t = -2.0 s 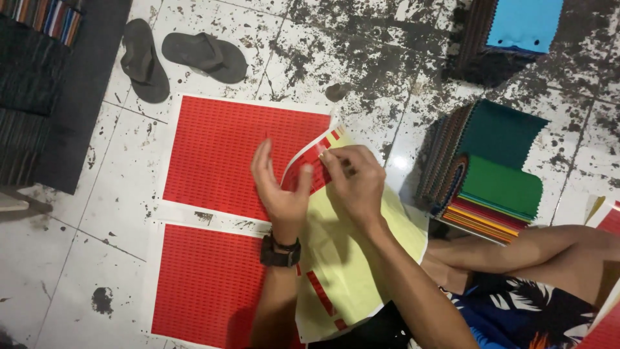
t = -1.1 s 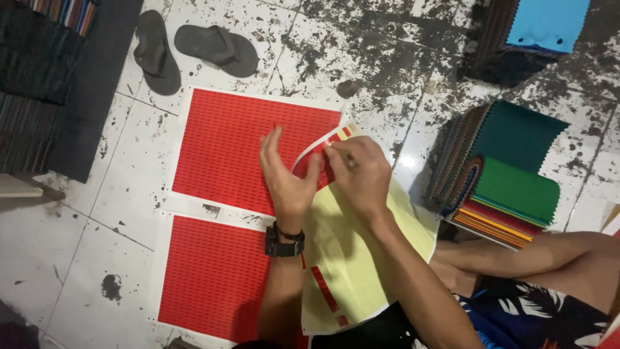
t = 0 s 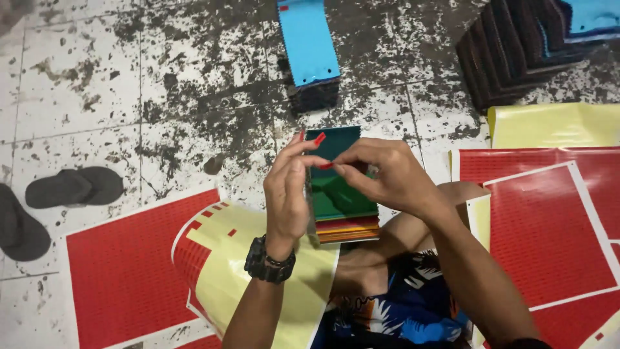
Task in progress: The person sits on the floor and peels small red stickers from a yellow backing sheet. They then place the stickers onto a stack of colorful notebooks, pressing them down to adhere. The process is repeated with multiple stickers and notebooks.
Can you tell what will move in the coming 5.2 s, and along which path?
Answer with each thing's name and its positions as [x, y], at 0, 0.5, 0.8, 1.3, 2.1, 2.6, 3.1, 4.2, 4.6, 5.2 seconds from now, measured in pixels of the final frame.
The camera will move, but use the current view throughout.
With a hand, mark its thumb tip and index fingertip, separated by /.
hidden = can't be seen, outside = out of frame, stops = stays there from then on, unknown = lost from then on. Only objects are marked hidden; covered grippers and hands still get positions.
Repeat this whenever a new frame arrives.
small red sticker: [325, 166] [325, 140] [314, 138] hidden hidden hidden hidden hidden hidden hidden
small red sticker: [320, 139] [297, 133] hidden hidden [303, 130] [316, 137] [316, 136] hidden hidden hidden
small red sticker: [301, 137] hidden hidden hidden hidden hidden hidden [304, 139] [316, 140] [317, 136]
left hand: [295, 163]/[328, 162] [302, 150]/[303, 146] [310, 150]/[307, 145] [310, 150]/[312, 138] [294, 147]/[293, 118] [301, 151]/[306, 121] [310, 149]/[308, 148] [290, 141]/[290, 116] [299, 144]/[304, 123] [310, 148]/[307, 146]
right hand: [338, 167]/[334, 164] [332, 145]/[330, 144] [321, 143]/[320, 141] [323, 149]/[325, 147] [327, 138]/[335, 142] [326, 142]/[324, 141] [323, 142]/[324, 141] [328, 159]/[328, 151] [326, 146]/[325, 145] [326, 143]/[326, 142]

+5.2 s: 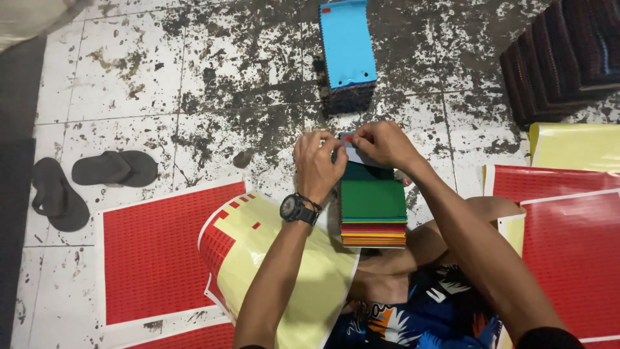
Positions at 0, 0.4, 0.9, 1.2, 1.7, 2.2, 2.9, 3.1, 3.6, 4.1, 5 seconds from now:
small red sticker: hidden hidden hidden hidden hidden hidden hidden hidden hidden [348, 156] [347, 141]
left hand: [341, 149]/[338, 148] [340, 151]/[346, 145] [339, 150]/[344, 144] [326, 144]/[332, 121] [332, 142]/[331, 116] [340, 153]/[339, 152] [339, 156]/[344, 146] [338, 153]/[344, 143] [329, 123]/[339, 116] [342, 117]/[356, 108] [336, 152]/[337, 149]
right hand: [357, 146]/[357, 145] [356, 146]/[364, 140] [363, 136]/[368, 141] [363, 143]/[366, 145] [355, 151]/[353, 151] [356, 146]/[355, 149] [356, 143]/[366, 131] [362, 142]/[360, 135] [352, 172]/[351, 161] [353, 161]/[350, 158] [354, 144]/[352, 144]

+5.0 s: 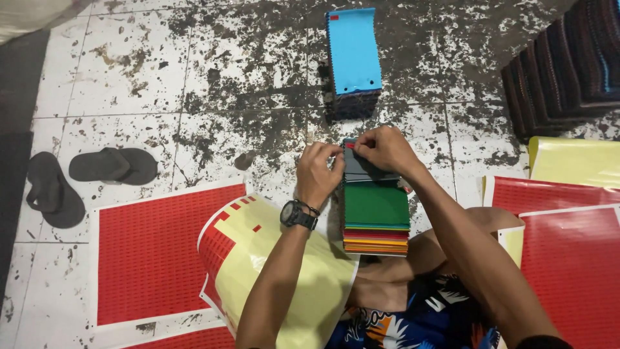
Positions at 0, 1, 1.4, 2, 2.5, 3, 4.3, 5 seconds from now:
left hand: [339, 156]/[340, 153] [330, 144]/[334, 133] [338, 118]/[360, 108] [347, 154]/[344, 148] [342, 157]/[343, 150] [344, 159]/[340, 154] [342, 144]/[348, 135] [338, 134]/[346, 139]
right hand: [357, 149]/[355, 149] [363, 145]/[368, 150] [355, 169]/[350, 163] [358, 149]/[358, 151] [358, 149]/[357, 148] [357, 148]/[358, 150] [365, 142]/[372, 148] [377, 167]/[361, 141]

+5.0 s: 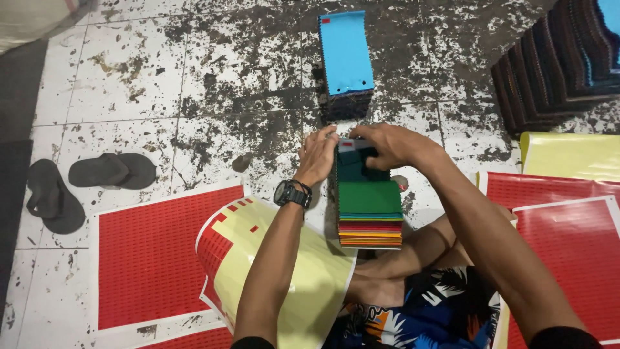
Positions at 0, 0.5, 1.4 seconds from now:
left hand: [333, 135]/[341, 139] [331, 134]/[350, 144] [342, 153]/[352, 149]
right hand: [372, 166]/[356, 141] [367, 165]/[365, 158] [375, 183]/[369, 177]

